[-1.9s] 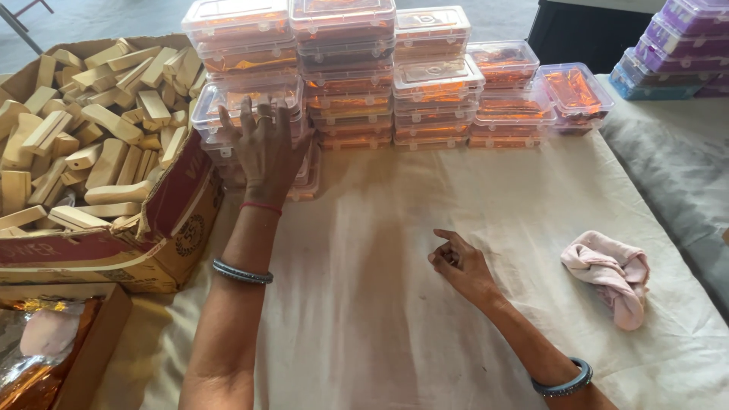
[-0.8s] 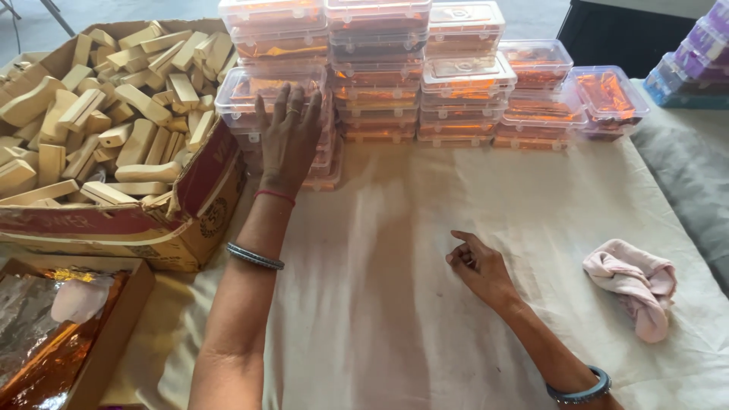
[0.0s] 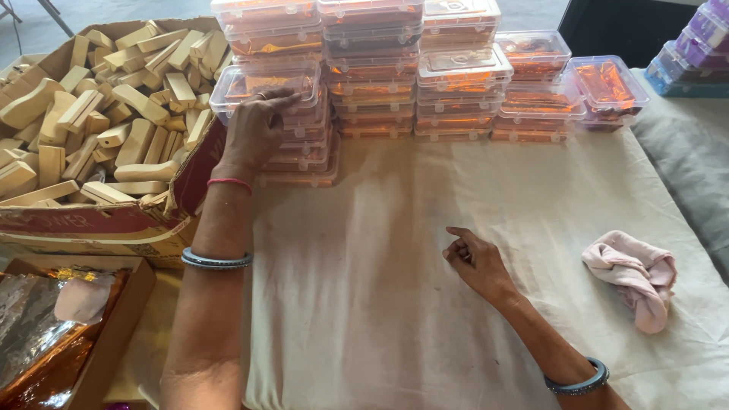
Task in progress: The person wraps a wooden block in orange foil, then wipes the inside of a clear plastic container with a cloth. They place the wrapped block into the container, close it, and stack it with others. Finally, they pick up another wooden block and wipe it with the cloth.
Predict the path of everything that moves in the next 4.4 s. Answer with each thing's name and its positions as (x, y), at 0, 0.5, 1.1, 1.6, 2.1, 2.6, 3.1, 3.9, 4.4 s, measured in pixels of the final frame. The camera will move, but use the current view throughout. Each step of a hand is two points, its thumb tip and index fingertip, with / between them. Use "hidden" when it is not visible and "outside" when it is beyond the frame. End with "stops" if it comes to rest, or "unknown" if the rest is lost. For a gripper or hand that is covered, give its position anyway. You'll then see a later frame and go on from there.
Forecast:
pink cloth: (632, 273) (632, 273) (632, 273) (632, 273) (632, 273) (632, 273) (632, 273) (632, 257) (631, 293)
left hand: (274, 115)/(299, 93) (294, 116)/(297, 100) (294, 116)/(294, 101) (293, 109)/(291, 101) (286, 120)/(292, 94) (289, 119)/(295, 96) (417, 258)/(418, 229) (429, 286)/(437, 263) (419, 291)/(424, 278)
right hand: (447, 253)/(450, 230) (445, 253)/(447, 233) (445, 254)/(445, 235) (445, 254)/(445, 236) (444, 254)/(444, 236) (446, 254)/(446, 236) (451, 254)/(446, 236) (585, 274)/(586, 256) (606, 317)/(609, 294)

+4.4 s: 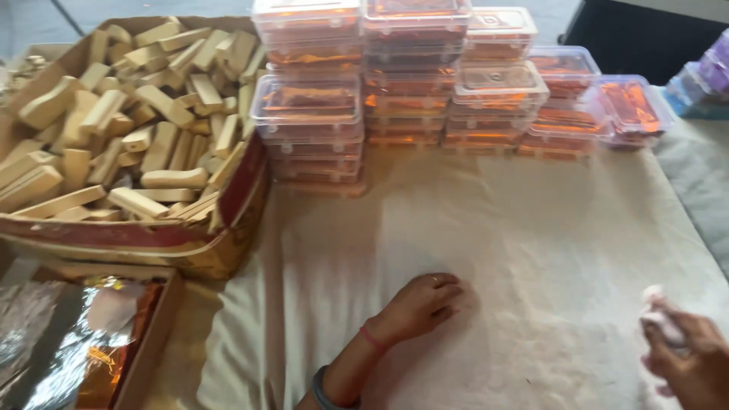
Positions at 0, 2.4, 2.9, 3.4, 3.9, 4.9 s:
pink cloth: (658, 317) (590, 251) (585, 251) (581, 248) stops
curved wooden block: hidden (180, 167) (176, 175) (193, 193) (153, 206) (135, 148)
grooved wooden block: (139, 203) (139, 203) (139, 203) hidden hidden (88, 120)
left hand: (444, 306)/(449, 293) (176, 181)/(162, 169) (158, 185)/(160, 174) (179, 219)/(182, 202) (138, 219)/(133, 203) (120, 158)/(103, 169)
right hand: (627, 336)/(629, 313) (584, 278)/(600, 258) (578, 275)/(596, 252) (572, 274)/(590, 246) stops

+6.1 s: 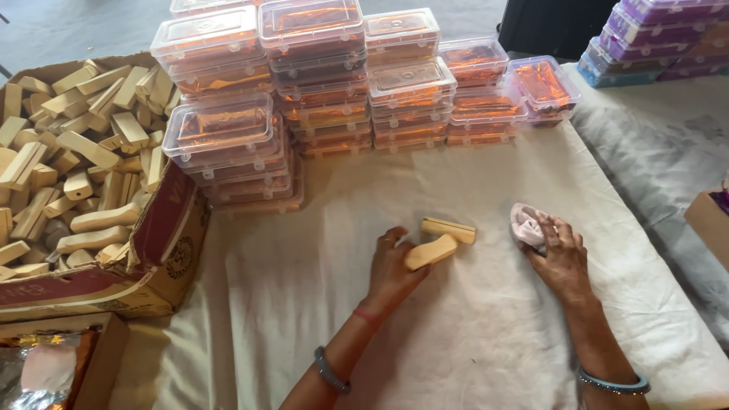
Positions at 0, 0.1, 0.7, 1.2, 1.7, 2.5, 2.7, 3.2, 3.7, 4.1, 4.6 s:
pink cloth: (529, 225) (532, 226) (409, 256) (432, 240) (445, 229) (410, 245) (429, 234) (409, 244) (414, 239) (414, 239) (424, 252)
curved wooden block: (431, 252) (421, 260) (415, 260) (409, 260) (415, 254) (394, 255) (403, 250) (395, 253) (403, 254) (398, 267) (392, 259)
left hand: (435, 267)/(421, 246) (419, 274)/(406, 256) (402, 281)/(393, 262) (404, 280)/(392, 265) (401, 264)/(398, 242) (403, 269)/(394, 245) (402, 268)/(394, 241) (403, 271)/(396, 245) (409, 268)/(407, 246) (378, 243)/(416, 246) (365, 239)/(406, 248)
right hand: (520, 248)/(537, 215) (526, 250)/(538, 214) (409, 281)/(406, 249) (433, 259)/(428, 239) (444, 253)/(437, 231) (412, 277)/(401, 260) (433, 256)/(424, 238) (417, 269)/(406, 252) (425, 268)/(413, 242) (420, 263)/(414, 240) (430, 262)/(420, 244)

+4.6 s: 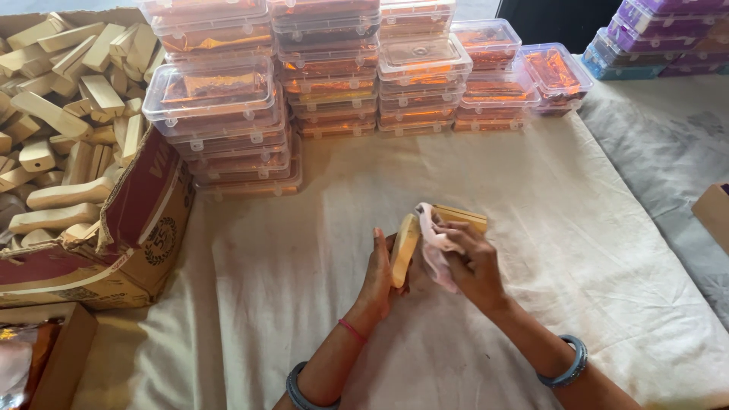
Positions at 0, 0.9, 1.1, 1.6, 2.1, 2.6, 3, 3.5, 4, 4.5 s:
pink cloth: (437, 243) (390, 267) (397, 262) (453, 248) (425, 248) (396, 278) (417, 250) (422, 265) (427, 246) (440, 247)
curved wooden block: (403, 249) (397, 232) (406, 232) (431, 269) (407, 258) (390, 238) (404, 282) (397, 249) (407, 267) (421, 261)
left hand: (376, 227)/(416, 238) (375, 229)/(419, 238) (388, 229)/(424, 245) (438, 263)/(445, 272) (398, 233)/(429, 238) (353, 226)/(394, 226) (379, 231)/(421, 240) (389, 229)/(412, 235) (395, 235)/(416, 237) (428, 255)/(440, 244)
right hand: (443, 253)/(434, 234) (409, 290)/(399, 272) (406, 294)/(391, 279) (455, 235)/(446, 224) (419, 257)/(425, 225) (396, 306)/(383, 288) (411, 280)/(400, 263) (423, 256)/(420, 239) (423, 265)/(416, 236) (444, 235)/(439, 225)

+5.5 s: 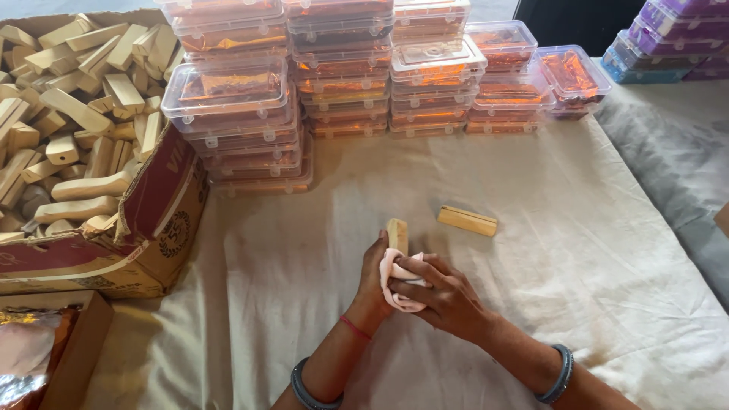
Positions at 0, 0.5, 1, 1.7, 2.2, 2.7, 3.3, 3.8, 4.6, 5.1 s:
pink cloth: (402, 279) (405, 296) (441, 248) (417, 255) (437, 254) (432, 252) (432, 243) (431, 251) (394, 280) (399, 277)
curved wooden block: (398, 245) (403, 256) (423, 286) (399, 259) (375, 246) (379, 248) (411, 272) (410, 287) (376, 246) (401, 242)
left hand: (374, 231)/(402, 242) (382, 237)/(406, 244) (409, 241)/(439, 255) (387, 234)/(415, 230) (358, 224)/(375, 228) (359, 229)/(381, 230) (382, 235)/(427, 231) (393, 243)/(430, 249) (359, 234)/(370, 224) (366, 230)/(394, 233)
right hand: (403, 301)/(391, 286) (401, 311)/(391, 304) (437, 254)/(434, 230) (413, 267)/(414, 236) (440, 251)/(436, 223) (427, 277)/(417, 260) (424, 267)/(415, 248) (422, 275)/(416, 260) (394, 306)/(384, 290) (406, 294)/(393, 281)

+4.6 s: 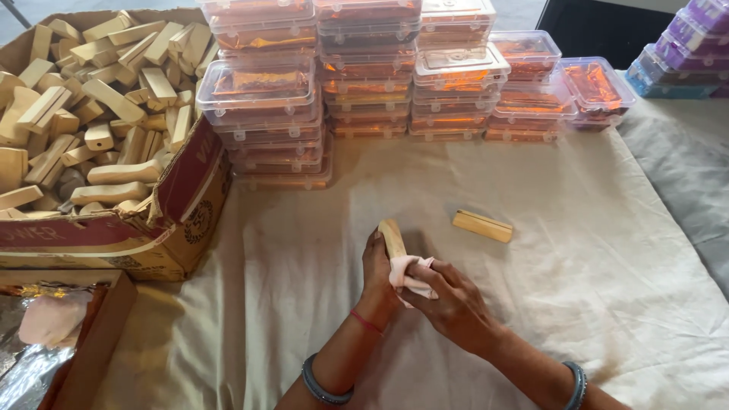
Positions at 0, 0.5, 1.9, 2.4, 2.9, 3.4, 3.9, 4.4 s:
pink cloth: (411, 277) (417, 274) (425, 263) (410, 282) (416, 285) (454, 243) (449, 245) (436, 248)
curved wooden block: (393, 245) (418, 241) (405, 262) (397, 248) (417, 250) (424, 274) (428, 275) (416, 266)
left hand: (377, 232)/(387, 223) (384, 228)/(411, 233) (408, 232)/(412, 230) (380, 227)/(404, 237) (404, 232)/(420, 225) (424, 243)/(437, 253) (428, 246)/(435, 248) (421, 238)/(439, 241)
right hand: (411, 302)/(402, 286) (423, 291)/(411, 277) (424, 275)/(421, 257) (413, 296)/(393, 285) (409, 305)/(400, 294) (435, 260)/(437, 242) (444, 248)/(442, 230) (438, 257)/(436, 238)

